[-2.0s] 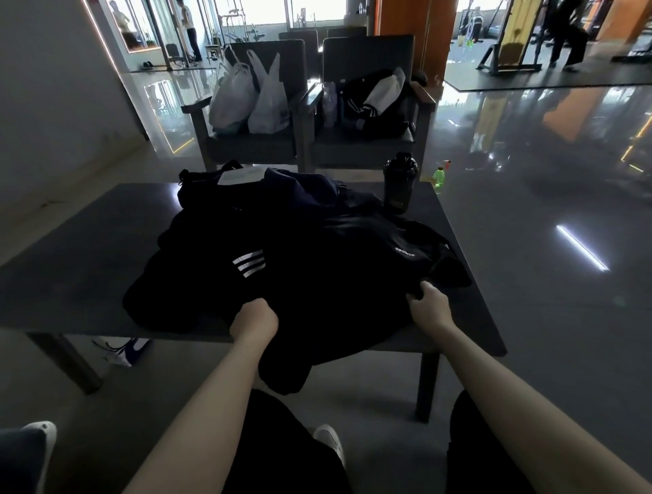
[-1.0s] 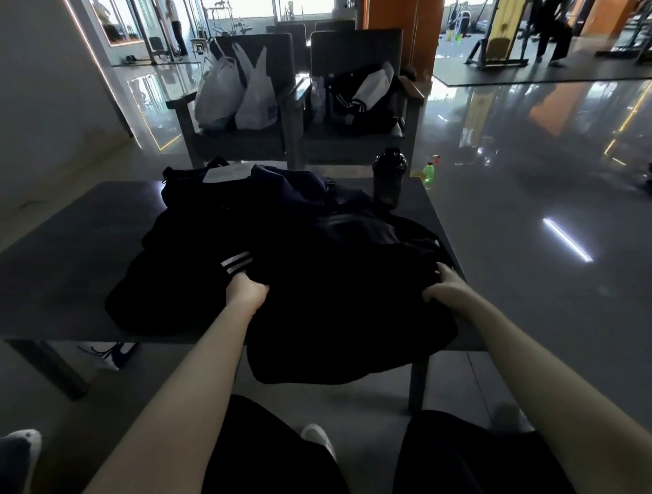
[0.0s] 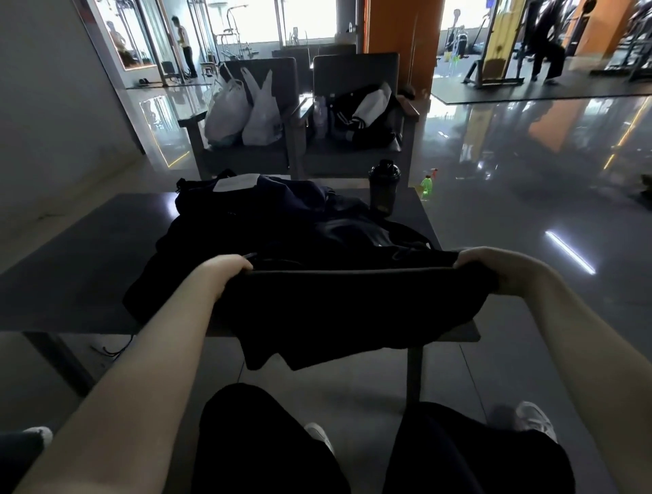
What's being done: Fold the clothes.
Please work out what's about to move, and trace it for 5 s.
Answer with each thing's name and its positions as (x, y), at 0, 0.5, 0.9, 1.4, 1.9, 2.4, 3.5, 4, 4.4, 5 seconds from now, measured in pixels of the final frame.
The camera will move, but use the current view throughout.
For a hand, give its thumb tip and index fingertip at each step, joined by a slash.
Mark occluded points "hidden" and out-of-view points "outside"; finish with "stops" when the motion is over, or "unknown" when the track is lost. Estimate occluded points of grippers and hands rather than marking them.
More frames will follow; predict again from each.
black sports T-shirt: (351, 293) (336, 259) (336, 274) (335, 274) (343, 305) (337, 271) (330, 268) (330, 273) stops
left hand: (254, 272)/(255, 280) (272, 240)/(247, 213) (269, 269)/(254, 272) (259, 264)/(249, 264) (228, 308)/(236, 310) (221, 265)/(246, 244) (217, 231)/(222, 242) (237, 257)/(229, 254) (240, 276)/(217, 286) (225, 301)/(223, 309)
right hand: (449, 268)/(446, 267) (405, 238)/(411, 211) (387, 253)/(420, 241) (412, 246)/(415, 255) (462, 290)/(472, 293) (447, 251)/(423, 229) (420, 229)/(418, 237) (427, 243)/(426, 253) (406, 273)/(419, 277) (459, 309)/(450, 290)

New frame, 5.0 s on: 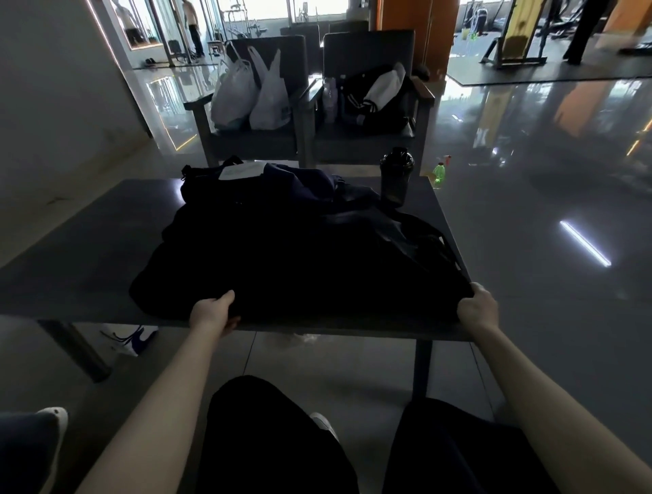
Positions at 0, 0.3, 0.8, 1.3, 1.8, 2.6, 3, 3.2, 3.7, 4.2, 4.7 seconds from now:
black sports T-shirt: (341, 270) (347, 271) (348, 278) (349, 279) (347, 284) (356, 286) (349, 286) (349, 279) (359, 275) (351, 279) (353, 274)
left hand: (231, 293)/(229, 302) (224, 300)/(226, 301) (237, 308)/(242, 308) (234, 312)/(231, 312) (234, 305)/(220, 292) (337, 274)/(326, 251) (274, 294)/(264, 282) (264, 258)/(260, 259) (313, 235)/(310, 219) (386, 238)/(386, 221) (390, 236)/(386, 225)
right hand: (473, 308)/(464, 287) (477, 295)/(468, 291) (471, 301)/(464, 310) (472, 306)/(468, 317) (474, 318)/(474, 318) (431, 276)/(437, 278) (446, 271)/(447, 272) (464, 257)/(460, 259) (441, 253)/(447, 259) (449, 258)/(452, 263) (476, 211)/(479, 214)

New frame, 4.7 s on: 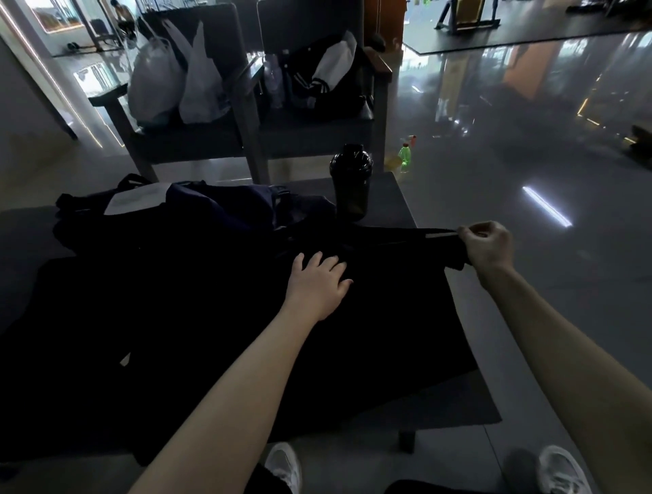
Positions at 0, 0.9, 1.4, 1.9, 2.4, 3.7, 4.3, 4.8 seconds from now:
black sports T-shirt: (306, 331) (305, 335) (304, 337) (303, 333) (298, 336) (282, 335) (274, 343) (257, 341)
left hand: (349, 276)/(343, 257) (336, 240)/(340, 270) (367, 258)/(360, 260) (365, 237)/(351, 248) (360, 261)/(356, 247) (171, 285)/(174, 276) (148, 297)/(145, 280) (79, 263)/(86, 244)
right hand: (457, 228)/(462, 232) (377, 259)/(365, 259) (397, 299)/(413, 283) (417, 301)/(420, 311) (393, 300)/(395, 282) (236, 259)/(231, 249) (223, 249)/(219, 245) (202, 248)/(201, 244)

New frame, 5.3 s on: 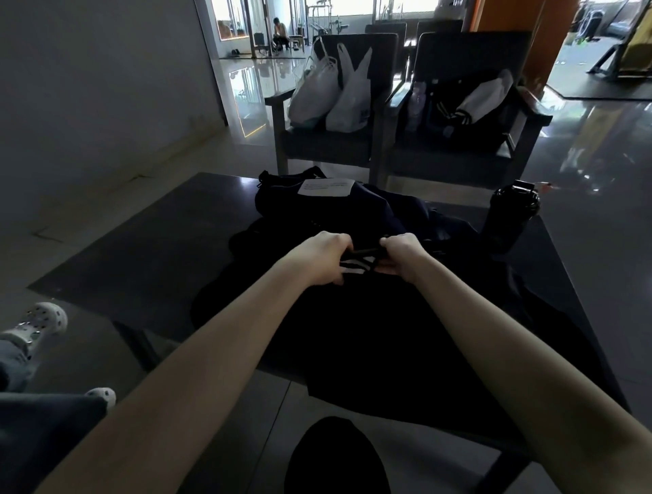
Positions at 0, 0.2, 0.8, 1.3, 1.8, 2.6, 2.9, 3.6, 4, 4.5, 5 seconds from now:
black sports T-shirt: (433, 336) (436, 338) (447, 343) (448, 351) (453, 356) (460, 358) (468, 356) (459, 311) (445, 282) (444, 287) (449, 307)
left hand: (341, 279)/(351, 257) (349, 304)/(355, 298) (344, 319)/(327, 304) (354, 331)/(323, 309) (344, 373)/(323, 358) (318, 343)/(319, 319) (322, 327)/(330, 306) (344, 265)/(344, 269) (338, 222)/(333, 230) (360, 257)/(335, 257) (328, 291)/(325, 281)
right hand: (378, 245)/(376, 246) (395, 252)/(392, 253) (416, 281)/(418, 252) (422, 305)/(421, 282) (483, 385)/(523, 339) (597, 456)/(581, 431) (649, 443)/(624, 417) (626, 318)/(615, 312) (579, 259)/(573, 265) (538, 297)/(546, 305) (569, 324)/(570, 330)

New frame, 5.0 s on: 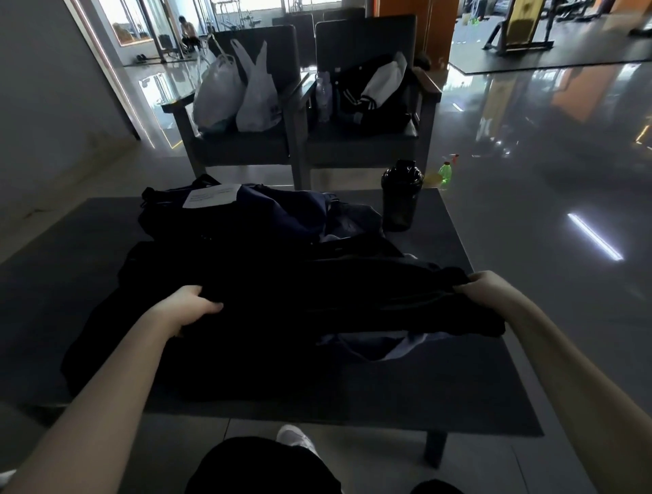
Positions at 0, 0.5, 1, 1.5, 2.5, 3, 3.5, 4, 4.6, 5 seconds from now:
black sports T-shirt: (346, 298) (345, 311) (332, 288) (334, 291) (344, 299) (373, 303) (389, 300) (388, 300) (364, 298) (363, 300)
left hand: (220, 310)/(220, 298) (249, 297)/(216, 277) (221, 262)/(216, 266) (288, 298)/(277, 274) (250, 273)/(234, 275) (319, 298)/(332, 281) (359, 301)/(355, 287) (365, 301)/(356, 281) (339, 290)/(350, 284) (345, 295)/(338, 281)
right hand: (454, 290)/(456, 295) (432, 291)/(433, 291) (433, 223)/(432, 227) (364, 259)/(373, 252) (349, 302)/(358, 278) (370, 271)/(370, 288) (441, 295)/(462, 292) (450, 285)/(458, 285) (361, 321)/(359, 287) (410, 276)/(403, 283)

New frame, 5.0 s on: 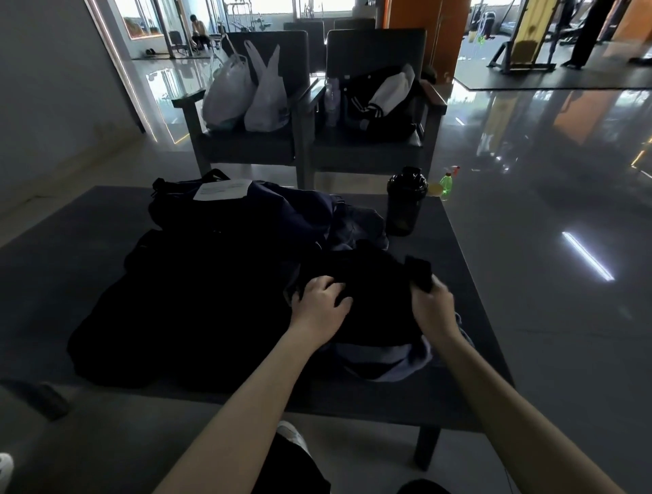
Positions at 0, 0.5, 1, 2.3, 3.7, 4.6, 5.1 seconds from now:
black sports T-shirt: (367, 297) (352, 294) (353, 293) (360, 299) (369, 305) (364, 311) (359, 298)
left hand: (350, 292)/(343, 279) (314, 274)/(331, 284) (337, 278)/(332, 272) (334, 291)/(299, 273) (334, 288)/(315, 299) (336, 301)/(295, 280) (338, 302)/(318, 288)
right hand: (413, 277)/(406, 283) (353, 309)/(337, 282) (334, 329)/(335, 316) (375, 281)/(382, 262) (393, 297)/(405, 287) (390, 303)/(408, 301) (382, 296)/(392, 283)

